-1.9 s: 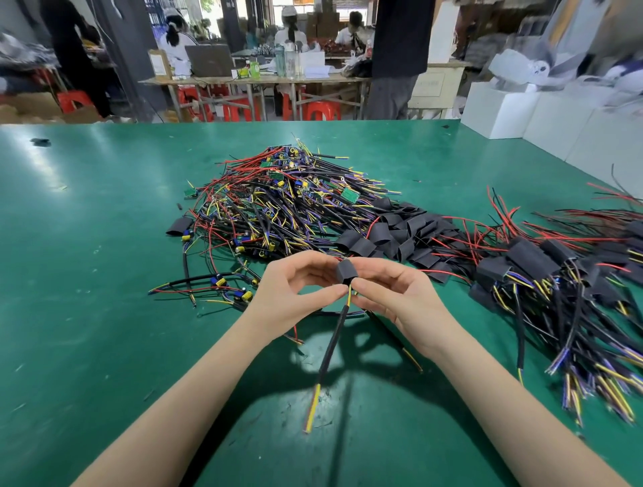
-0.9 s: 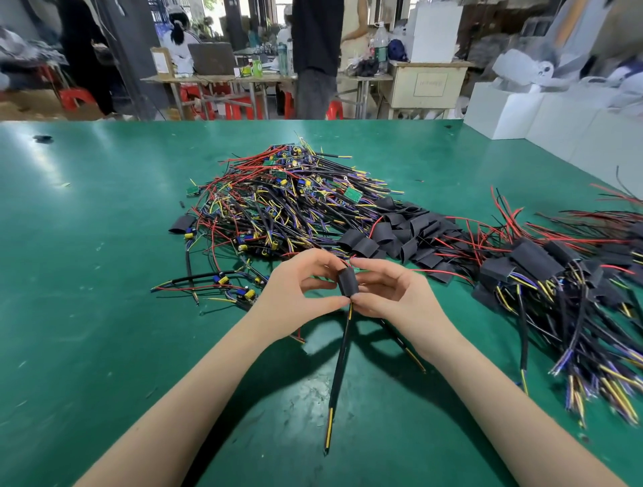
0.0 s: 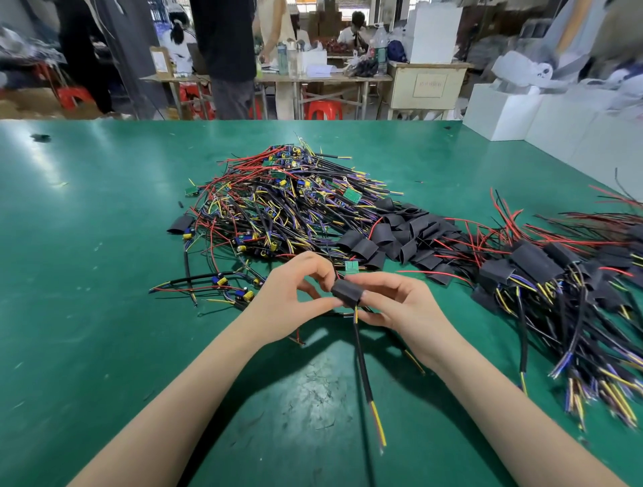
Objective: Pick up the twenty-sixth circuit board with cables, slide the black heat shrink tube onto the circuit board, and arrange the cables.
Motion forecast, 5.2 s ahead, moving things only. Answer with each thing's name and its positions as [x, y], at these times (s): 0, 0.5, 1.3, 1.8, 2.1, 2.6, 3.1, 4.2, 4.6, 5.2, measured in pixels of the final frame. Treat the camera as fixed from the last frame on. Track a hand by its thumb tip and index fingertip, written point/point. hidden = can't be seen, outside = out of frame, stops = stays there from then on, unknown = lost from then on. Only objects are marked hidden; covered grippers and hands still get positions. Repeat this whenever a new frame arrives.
circuit board with cables: [351, 297] [354, 294] [354, 290] [352, 296] [353, 287] [347, 301] [336, 290] [348, 292] stops
left hand: [339, 301]/[328, 288] [355, 305]/[356, 261] [350, 305]/[351, 267] [353, 306]/[354, 282] [348, 303]/[349, 277] [330, 310]/[339, 286] [321, 291]/[324, 280] [340, 297]/[332, 291] [338, 291]/[338, 280] [345, 291]/[340, 299]
right hand: [358, 295]/[348, 281] [363, 290]/[355, 285] [358, 291]/[364, 286] [357, 294]/[364, 286] [362, 284]/[370, 277] [366, 297]/[358, 290] [359, 299]/[356, 285] [358, 303]/[348, 277] [351, 301]/[358, 310] [354, 290]/[356, 296]

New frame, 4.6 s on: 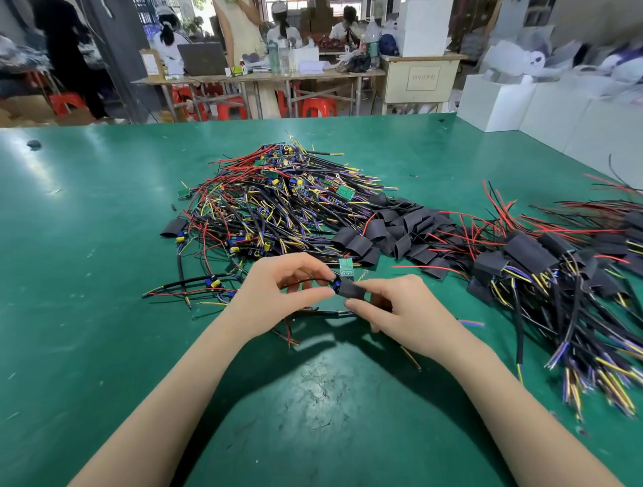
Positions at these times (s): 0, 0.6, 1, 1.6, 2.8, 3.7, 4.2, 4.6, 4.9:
circuit board with cables: [341, 286] [341, 289] [342, 289] [342, 283] [343, 284] [341, 289] [329, 290] [324, 298] [320, 301]
black heat shrink tube: [351, 290] [348, 291] [350, 290] [346, 283] [348, 284] [350, 289] [336, 290] [330, 298] [326, 301]
left hand: [332, 290]/[331, 279] [339, 289]/[334, 298] [331, 283]/[331, 299] [325, 274]/[327, 288] [328, 278]/[332, 289] [340, 304]/[356, 274] [330, 292]/[351, 278] [333, 312]/[354, 285] [332, 314]/[349, 287]
right hand: [346, 299]/[353, 307] [347, 288]/[350, 294] [343, 305]/[346, 278] [349, 311]/[357, 274] [363, 297]/[360, 286] [349, 302]/[357, 302] [352, 295]/[353, 300] [352, 289]/[354, 297] [347, 292]/[347, 300]

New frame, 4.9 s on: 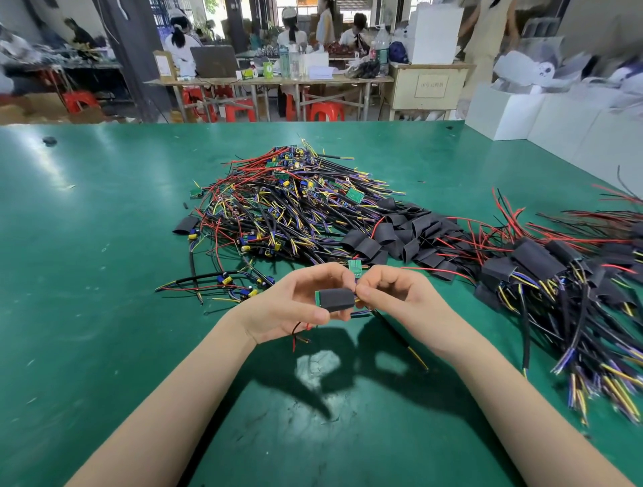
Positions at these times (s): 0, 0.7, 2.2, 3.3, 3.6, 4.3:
circuit board with cables: [332, 299] [335, 307] [333, 295] [347, 268] [347, 271] [345, 274]
black heat shrink tube: [337, 299] [337, 307] [333, 295] [347, 268] [347, 270] [344, 273]
left hand: [344, 311]/[360, 286] [339, 308]/[361, 293] [336, 286]/[353, 284] [335, 266]/[332, 253] [347, 273]/[336, 263] [354, 285]/[333, 273]
right hand: [358, 291]/[357, 300] [356, 295]/[360, 301] [358, 286]/[365, 291] [366, 272]/[374, 281] [363, 276]/[373, 283] [363, 278]/[371, 286]

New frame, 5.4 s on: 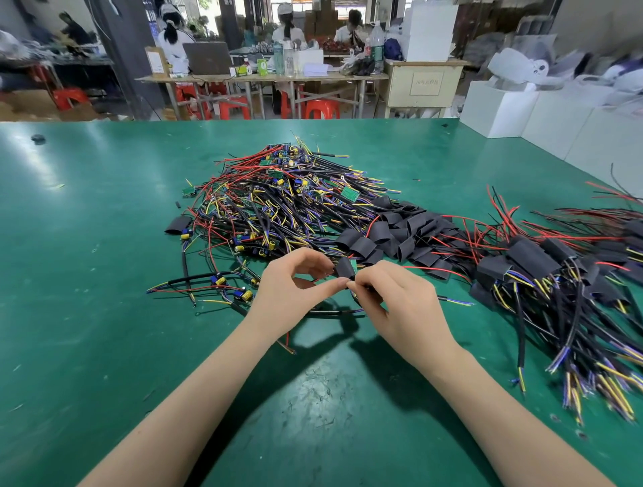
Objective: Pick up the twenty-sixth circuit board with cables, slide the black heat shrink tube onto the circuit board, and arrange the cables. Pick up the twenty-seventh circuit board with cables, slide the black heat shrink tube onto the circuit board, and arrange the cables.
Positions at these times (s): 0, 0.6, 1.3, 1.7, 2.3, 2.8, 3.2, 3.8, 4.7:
circuit board with cables: [344, 271] [342, 275] [343, 277] [344, 271] [484, 192] [559, 248] stops
black heat shrink tube: [344, 269] [342, 274] [343, 276] [344, 270] [482, 190] [559, 246] stops
circuit board with cables: [353, 265] [353, 265] [353, 265] [353, 265] [353, 265] [353, 265] [353, 265] [353, 265] [315, 245]
left hand: [347, 281]/[333, 269] [346, 287]/[319, 283] [341, 291]/[335, 264] [342, 289]/[335, 259] [309, 259]/[312, 246] [309, 265]/[316, 257] [283, 256]/[292, 250] [330, 272]/[340, 244] [326, 254]/[315, 240]
right hand: [356, 277]/[366, 286] [360, 275]/[368, 285] [345, 291]/[348, 299] [351, 282]/[351, 292] [504, 205]/[509, 195] [545, 230]/[550, 216] [356, 281]/[352, 254] [383, 272]/[378, 247] [403, 263]/[400, 244]

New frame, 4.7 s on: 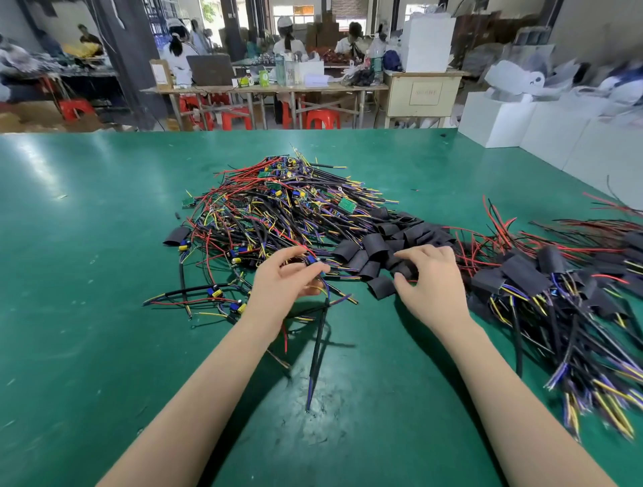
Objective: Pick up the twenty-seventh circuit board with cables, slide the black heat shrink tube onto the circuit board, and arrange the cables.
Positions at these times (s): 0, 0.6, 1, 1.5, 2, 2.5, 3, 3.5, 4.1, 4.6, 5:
circuit board with cables: [310, 259] [289, 239] [270, 229] [248, 225] [241, 226] [306, 257] [334, 282] stops
black heat shrink tube: [381, 288] [377, 294] [387, 293] [363, 287] [367, 279] [375, 276] [363, 284] [364, 279] [358, 281] [364, 287] [356, 286]
left hand: [322, 267]/[311, 253] [292, 240]/[289, 237] [273, 229]/[271, 230] [252, 225]/[254, 224] [245, 225]/[248, 227] [311, 269]/[304, 253] [332, 296]/[331, 278] stops
right hand: [400, 275]/[397, 255] [372, 300]/[370, 284] [381, 300]/[379, 279] [362, 299]/[362, 283] [363, 292]/[365, 274] [374, 285]/[372, 265] [362, 294]/[352, 275] [358, 288]/[355, 270] [355, 295]/[350, 268] [359, 297]/[359, 276] [354, 299]/[349, 275]

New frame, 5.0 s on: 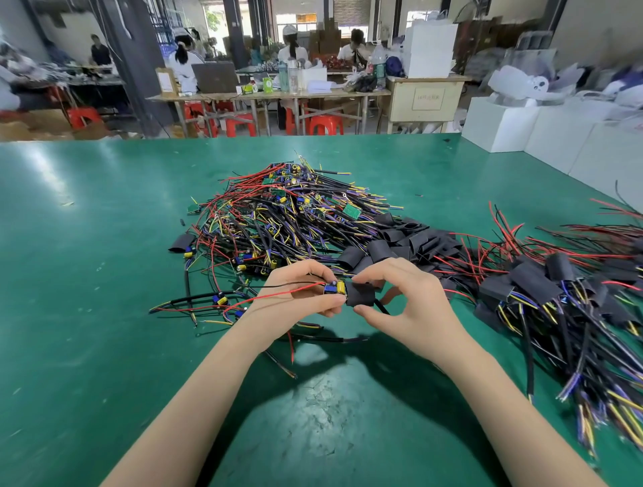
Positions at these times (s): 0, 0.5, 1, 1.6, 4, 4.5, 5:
black heat shrink tube: [361, 294] [361, 295] [359, 294] [360, 290] [358, 294] [348, 291] [351, 286]

